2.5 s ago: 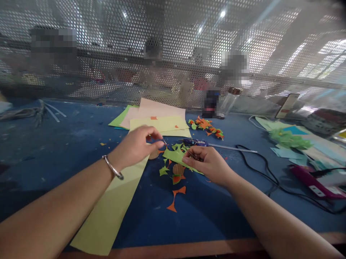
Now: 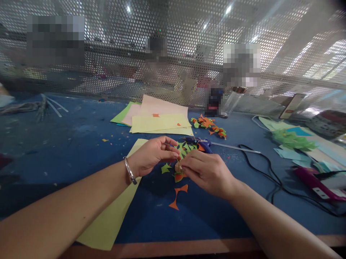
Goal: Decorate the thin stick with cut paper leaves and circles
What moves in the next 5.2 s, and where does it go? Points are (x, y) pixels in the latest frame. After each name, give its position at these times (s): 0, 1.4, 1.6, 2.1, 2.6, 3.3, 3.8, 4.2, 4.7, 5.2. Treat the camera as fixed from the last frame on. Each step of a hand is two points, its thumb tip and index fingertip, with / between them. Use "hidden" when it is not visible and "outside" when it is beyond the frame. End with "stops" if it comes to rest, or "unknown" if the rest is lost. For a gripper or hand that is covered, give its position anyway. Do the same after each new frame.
left hand: (180, 156)/(177, 146) (186, 160)/(181, 151) (187, 162)/(181, 151) (187, 160)/(183, 150) (188, 166)/(182, 159) (189, 162)/(183, 162) (187, 164)/(182, 163) (187, 163)/(182, 162) (185, 163)/(180, 158) (185, 162)/(181, 157)
right hand: (185, 167)/(178, 169) (182, 160)/(183, 157) (182, 161)/(185, 156) (184, 158)/(188, 153) (185, 157)/(189, 150) stops

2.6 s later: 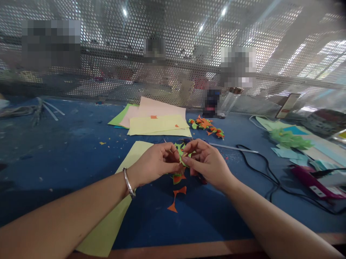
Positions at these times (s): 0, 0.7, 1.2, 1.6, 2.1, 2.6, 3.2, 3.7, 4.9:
thin rolled yellow paper stick: (181, 160) (182, 159) (181, 158) (181, 159) (181, 158) (182, 158) (166, 138) (162, 136) (152, 129)
thin blue and silver pen tool: hidden hidden hidden hidden hidden hidden (185, 160) (185, 161) (172, 130)
left hand: (186, 168)/(179, 162) (186, 165)/(181, 164) (184, 166)/(180, 165) (185, 165)/(179, 164) (183, 165)/(177, 160) (182, 164)/(178, 159) (171, 142)/(166, 138) (168, 139)/(164, 137) (156, 132)/(153, 129)
right hand: (182, 159)/(186, 152) (182, 158)/(186, 152) (182, 159)/(187, 152) (182, 159)/(187, 152) (182, 159)/(187, 152) (183, 158)/(187, 152) (200, 150)/(202, 150) (191, 161)/(195, 161) (170, 130)/(172, 129)

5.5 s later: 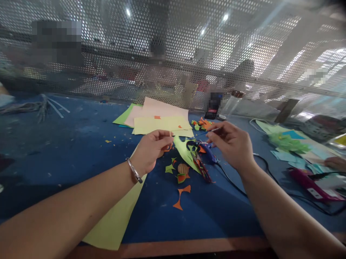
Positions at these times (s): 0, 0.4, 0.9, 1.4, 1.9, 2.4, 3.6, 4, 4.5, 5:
thin rolled yellow paper stick: (171, 135) (177, 143) (180, 142) (183, 148) (186, 152) (183, 153) (188, 154) (189, 154) (186, 153) (186, 159)
thin blue and silver pen tool: (209, 132) (217, 130) (207, 135) (205, 136) (207, 137) (205, 142) (207, 146) (208, 146) (207, 147) (205, 150)
left hand: (177, 139)/(174, 136) (182, 147)/(179, 144) (185, 145)/(180, 142) (177, 134)/(180, 144) (187, 144)/(186, 150) (186, 146)/(184, 153) (191, 154)/(187, 149) (192, 153)/(188, 138) (189, 151)/(185, 146) (190, 158)/(184, 153)
right hand: (208, 134)/(208, 132) (225, 130)/(226, 128) (213, 134)/(213, 134) (214, 132)/(215, 135) (214, 132)/(216, 136) (210, 136)/(213, 140) (206, 142)/(208, 147) (207, 143)/(210, 148) (206, 144)/(208, 149) (203, 147)/(207, 153)

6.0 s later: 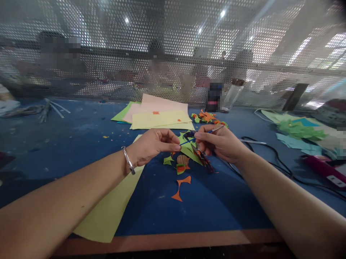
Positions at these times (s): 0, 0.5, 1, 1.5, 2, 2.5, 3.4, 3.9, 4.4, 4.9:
thin rolled yellow paper stick: (179, 147) (178, 145) (178, 145) (177, 142) (178, 141) (178, 139) (178, 139) (179, 136) (178, 134) (175, 129)
thin blue and silver pen tool: (199, 137) (198, 136) (198, 136) (204, 131) (204, 132) (205, 132) (205, 132) (206, 131) (218, 130) (219, 136)
left hand: (184, 149)/(180, 144) (183, 143)/(180, 142) (182, 142)/(179, 141) (180, 138)/(176, 138) (181, 137)/(176, 136) (181, 137)/(177, 135) (181, 137)/(177, 135) (179, 134)/(178, 131) (182, 138)/(176, 121) (179, 131)/(173, 116)
right hand: (194, 135)/(200, 142) (195, 134)/(201, 141) (195, 133)/(200, 141) (205, 125)/(209, 133) (204, 126)/(209, 134) (204, 127)/(209, 134) (203, 127)/(210, 135) (203, 126)/(208, 135) (203, 127)/(206, 137) (202, 131)/(203, 140)

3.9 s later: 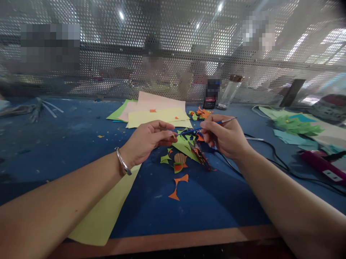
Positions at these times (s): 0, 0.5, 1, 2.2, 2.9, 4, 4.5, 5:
thin rolled yellow paper stick: (175, 135) (174, 132) (171, 127) (167, 124) (168, 125) (166, 129) (171, 137) (165, 140)
thin blue and silver pen tool: (203, 129) (215, 127) (217, 133) (208, 145) (207, 146) (215, 140) (197, 148) (182, 167)
left hand: (175, 132)/(175, 129) (178, 136)/(172, 119) (175, 129)/(168, 114) (169, 124)/(164, 116) (172, 127)/(165, 116) (168, 128)/(165, 125) (179, 140)/(173, 139) (174, 147)/(174, 142)
right hand: (200, 123)/(205, 133) (199, 125)/(202, 135) (198, 129)/(200, 138) (191, 140)/(194, 145) (191, 141)/(195, 146) (198, 134)/(203, 144) (192, 148)/(198, 151) (194, 152)/(193, 155)

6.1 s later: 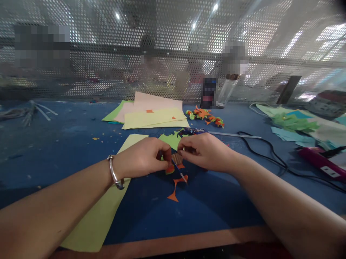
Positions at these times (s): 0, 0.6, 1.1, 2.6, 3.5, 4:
stack of orange and green paper circles: (170, 168) (174, 141) (174, 137) (178, 142) (176, 143) (171, 156)
left hand: (170, 165)/(169, 166) (174, 140)/(169, 142) (173, 137)/(167, 139) (178, 140)/(175, 140) (176, 143)/(174, 140) (174, 154)/(172, 153)
right hand: (184, 153)/(182, 156) (181, 139)/(182, 141) (179, 139)/(181, 141) (185, 144)/(179, 142) (184, 146)/(178, 145) (181, 158)/(168, 153)

